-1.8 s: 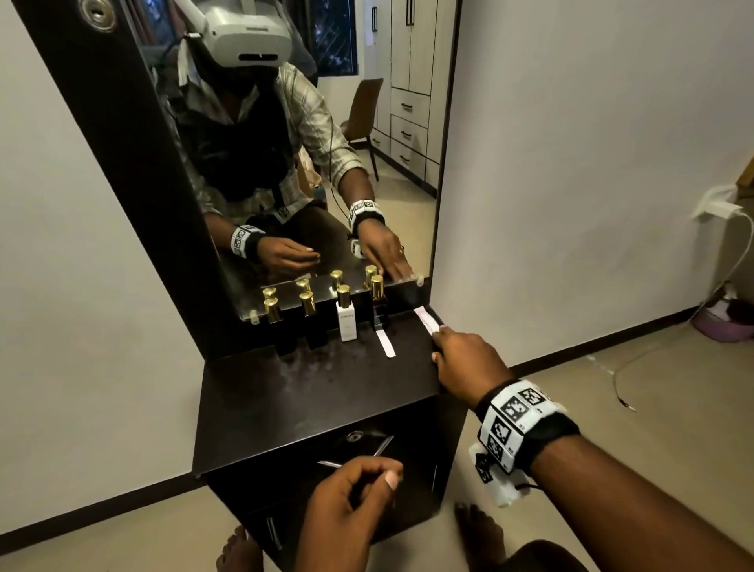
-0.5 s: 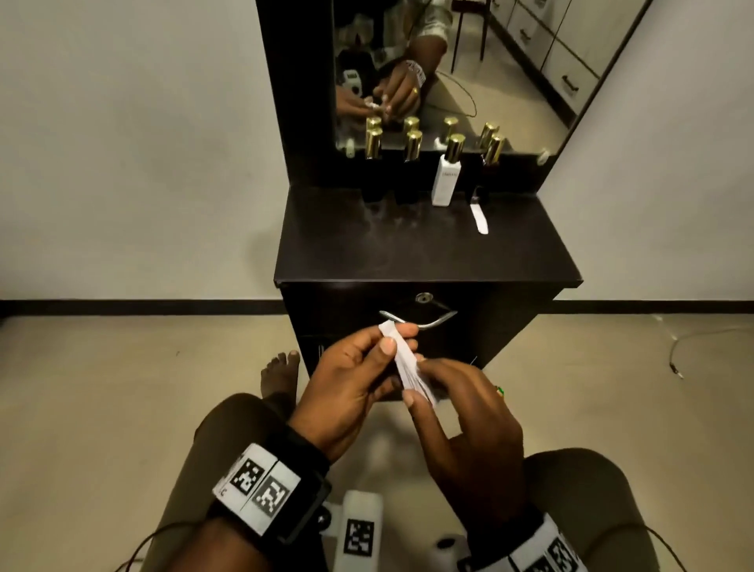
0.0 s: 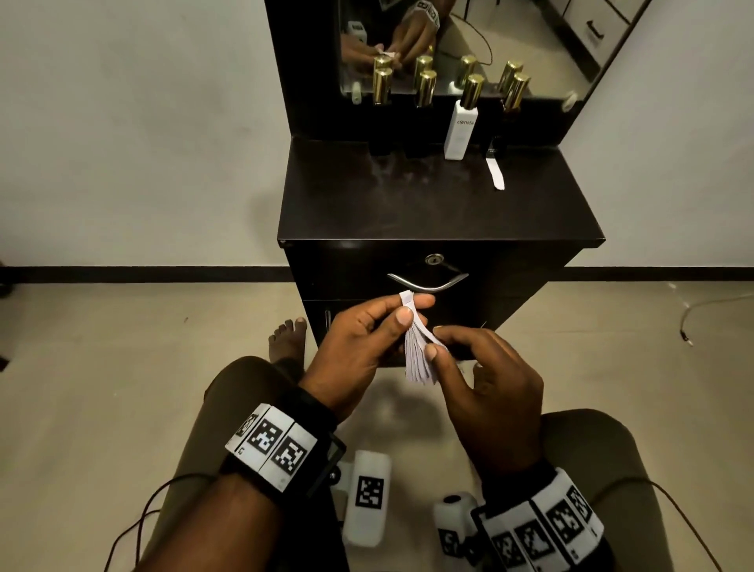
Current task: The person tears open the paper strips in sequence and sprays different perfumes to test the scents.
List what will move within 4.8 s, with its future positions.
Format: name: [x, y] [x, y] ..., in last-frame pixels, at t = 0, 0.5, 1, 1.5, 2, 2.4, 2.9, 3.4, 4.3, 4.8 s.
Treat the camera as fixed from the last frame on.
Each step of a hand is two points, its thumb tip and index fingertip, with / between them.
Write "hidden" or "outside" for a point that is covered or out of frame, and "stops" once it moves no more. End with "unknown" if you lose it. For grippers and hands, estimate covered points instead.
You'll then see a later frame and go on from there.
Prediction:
bundle of white paper strips: [416, 342] [418, 355] [403, 346] [402, 353] [422, 363] [422, 363] [423, 347] [420, 356] [427, 380] [418, 330]
single white paper strip: hidden hidden hidden hidden hidden hidden hidden hidden [457, 337] [427, 353]
left hand: [405, 310]/[428, 297] [416, 321]/[438, 308] [409, 326]/[429, 312] [407, 319]/[429, 312] [426, 334]/[443, 319] [417, 331]/[432, 322] [416, 329]/[427, 341] [413, 326]/[428, 340] [413, 335]/[435, 339] [420, 328]/[431, 322]
right hand: [434, 347]/[438, 335] [439, 345]/[445, 353] [443, 343]/[443, 344] [434, 345]/[437, 346] [430, 333]/[430, 333] [433, 334]/[433, 333] [426, 337]/[430, 338] [425, 335]/[427, 333] [446, 329]/[449, 313] [433, 338]/[454, 300]

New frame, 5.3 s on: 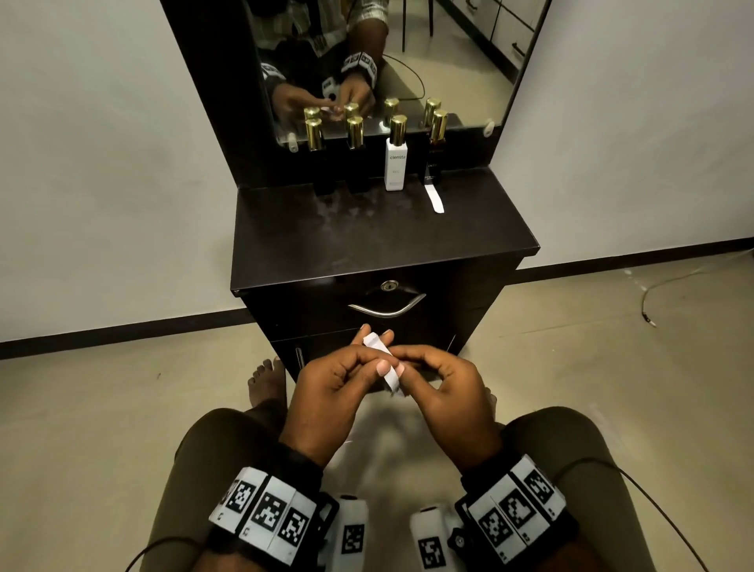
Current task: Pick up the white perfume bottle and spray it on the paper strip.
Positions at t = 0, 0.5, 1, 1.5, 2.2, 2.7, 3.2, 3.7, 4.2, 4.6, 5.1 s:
bundle of white paper strips: [384, 362] [449, 304] [491, 216] [483, 184] [487, 189] stops
single white paper strip: [394, 375] [399, 368] [414, 380] [416, 382] [396, 348] [388, 360] [383, 332] [339, 311] [335, 308] [333, 309] [381, 370]
white perfume bottle: [396, 165] [396, 165] [396, 165] [396, 165] [396, 165] [396, 165] [396, 165] [396, 165] [399, 172] [407, 278] [403, 372]
gold perfume cap: [398, 130] [398, 130] [398, 130] [398, 130] [398, 130] [398, 130] [398, 130] [398, 130] [416, 184] [434, 240] [417, 328]
left hand: [384, 369]/[400, 366] [368, 346]/[383, 342] [386, 360]/[403, 366] [400, 360]/[408, 367] [360, 345]/[373, 341] [362, 345]/[375, 328] [366, 356]/[382, 353] [335, 336]/[352, 332] [330, 335]/[331, 312] [327, 342]/[346, 331] [396, 392]/[398, 373]
right hand: [400, 367]/[390, 351] [453, 297]/[457, 288] [507, 207]/[499, 204] [471, 211]/[485, 198] [420, 329]/[411, 319] [414, 348]/[409, 356] [395, 300]/[401, 316] [397, 149]/[396, 98] [392, 148]/[393, 128] [427, 239]/[433, 210] [423, 326]/[425, 304]

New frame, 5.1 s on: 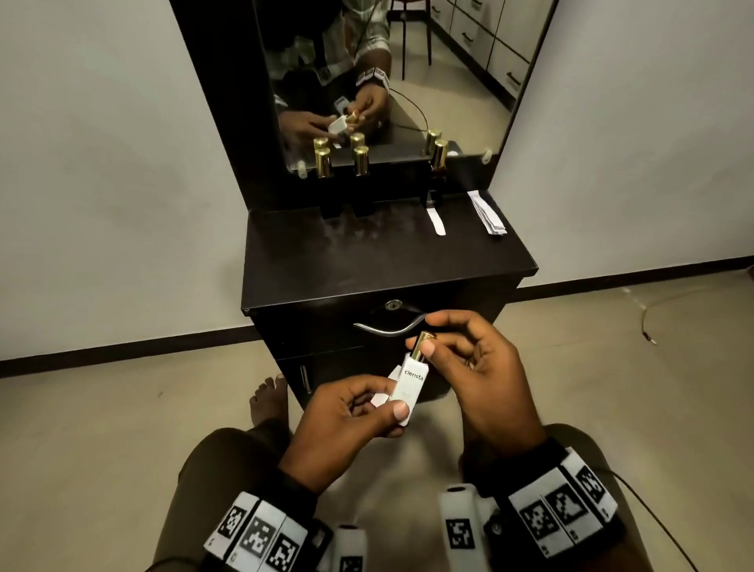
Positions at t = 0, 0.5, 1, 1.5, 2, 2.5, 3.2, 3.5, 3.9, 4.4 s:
single white paper strip: [386, 387] [385, 388] [373, 375] [365, 364] [374, 372] [370, 355] [376, 349] [375, 345] [394, 359] [411, 373]
white perfume bottle: [408, 389] [405, 387] [395, 373] [385, 365] [394, 369] [420, 373] [432, 380] [428, 382] [432, 386] [449, 382]
gold perfume cap: [422, 346] [422, 346] [478, 257] [477, 247] stops
left hand: [402, 410]/[403, 390] [413, 414]/[404, 390] [400, 403]/[395, 381] [389, 394]/[384, 373] [395, 399]/[393, 373] [375, 375]/[387, 368] [365, 375]/[360, 330] [364, 374]/[380, 356] [374, 377]/[395, 366] [386, 390]/[405, 383]
right hand: [427, 344]/[429, 323] [418, 358]/[423, 341] [471, 267]/[476, 244] [472, 261]/[485, 230] [410, 349]/[400, 328] [433, 351]/[415, 331] [418, 357]/[422, 341] [426, 355]/[412, 339] [420, 359]/[420, 349] [425, 362]/[439, 347]

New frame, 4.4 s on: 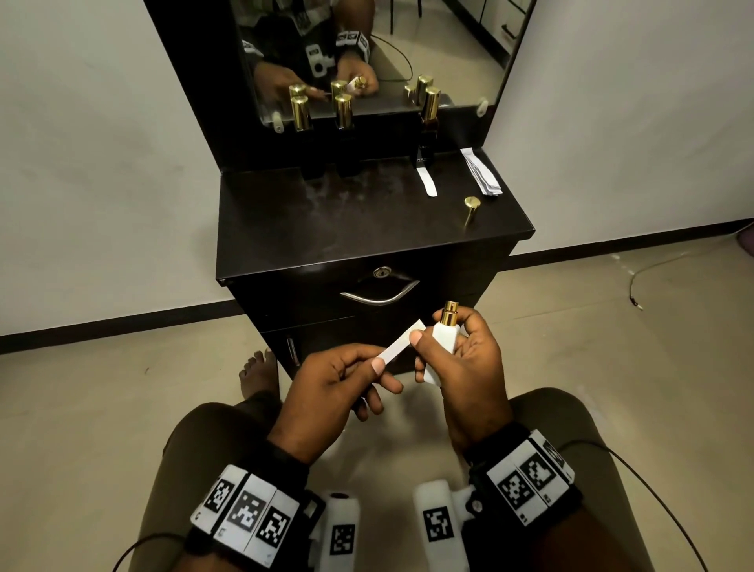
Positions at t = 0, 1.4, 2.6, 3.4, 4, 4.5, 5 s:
single white paper strip: [401, 343] [375, 327] [372, 320] [356, 302] stops
white perfume bottle: [441, 351] [416, 360] [450, 347] [436, 347] [410, 344] [407, 333] [404, 335]
left hand: [375, 361]/[395, 353] [347, 343]/[358, 336] [343, 341]/[355, 338] [335, 333]/[347, 328] [330, 331]/[331, 317] [370, 348]/[361, 322] [400, 361]/[363, 310]
right hand: [415, 331]/[430, 315] [399, 350]/[399, 311] [416, 348]/[447, 318] [410, 340]/[429, 292] [413, 340]/[417, 311] [425, 327]/[417, 288] [405, 334]/[402, 290]

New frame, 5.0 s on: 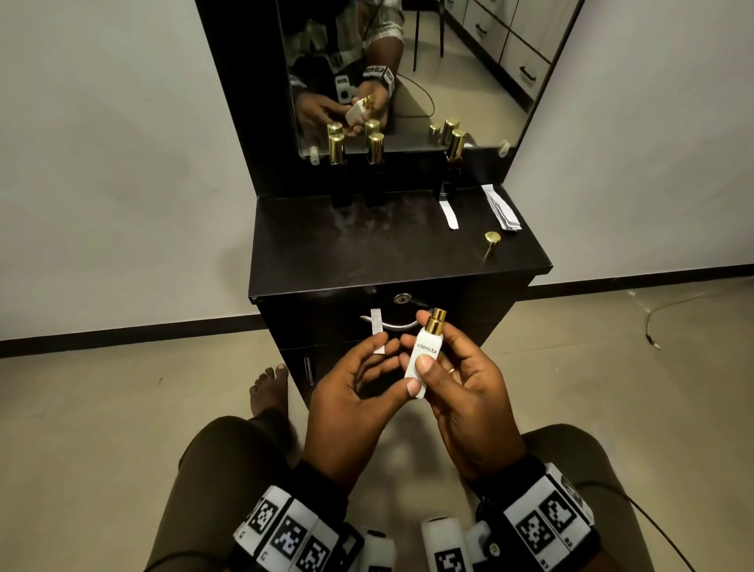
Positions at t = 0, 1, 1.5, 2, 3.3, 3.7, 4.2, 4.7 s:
single white paper strip: [378, 330] [371, 333] [374, 346] [375, 345] [409, 224] [407, 230] [399, 229] [409, 206]
white perfume bottle: [423, 361] [398, 349] [405, 355] [406, 358] [442, 354] [404, 324] [344, 318] [353, 325]
gold perfume cap: [491, 243] [493, 243] [433, 292] [422, 315] [472, 318] [417, 281] [341, 278] [348, 286]
left hand: [418, 386]/[384, 334] [392, 378]/[378, 338] [398, 383]/[385, 346] [400, 383]/[386, 347] [417, 234]/[379, 207] [411, 347]/[417, 308] [356, 332]/[354, 302] [369, 346]/[363, 315]
right hand: [425, 360]/[423, 317] [485, 248]/[488, 229] [439, 297]/[442, 279] [436, 314]/[427, 301] [446, 355]/[471, 313] [410, 320]/[422, 261] [401, 279]/[410, 260] [412, 250]/[418, 222]

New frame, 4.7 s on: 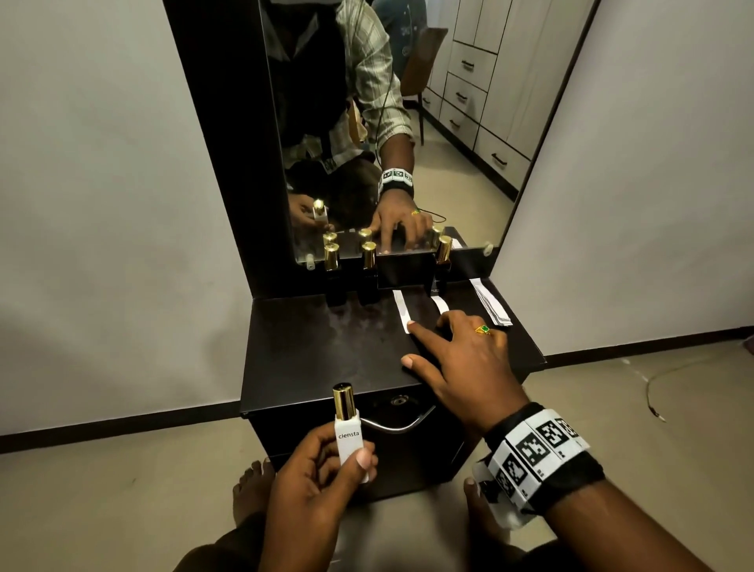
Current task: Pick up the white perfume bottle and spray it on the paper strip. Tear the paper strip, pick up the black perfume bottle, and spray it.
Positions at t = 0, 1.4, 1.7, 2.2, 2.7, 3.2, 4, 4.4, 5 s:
bundle of white paper strips: [491, 303] [491, 303] [491, 303] [491, 303] hidden hidden [486, 296] [485, 308] [488, 335]
white perfume bottle: [350, 442] [393, 432] [401, 333] [402, 279] stops
gold perfume cap: [344, 401] [399, 380] [415, 292] [407, 246] stops
left hand: [367, 468]/[360, 429] [387, 450]/[384, 400] [385, 450]/[366, 398] [413, 484]/[419, 446] [414, 483]/[421, 444] [408, 482]/[414, 442] [416, 486]/[428, 464] [422, 489]/[434, 467] [410, 467]/[422, 446]
right hand: [408, 353]/[412, 321] [388, 394]/[395, 378] [406, 304]/[415, 286] [397, 252]/[409, 240] [399, 254]/[408, 240] [394, 259]/[408, 234] [481, 330]/[480, 302] [482, 343]/[481, 318] [505, 396]/[490, 372]

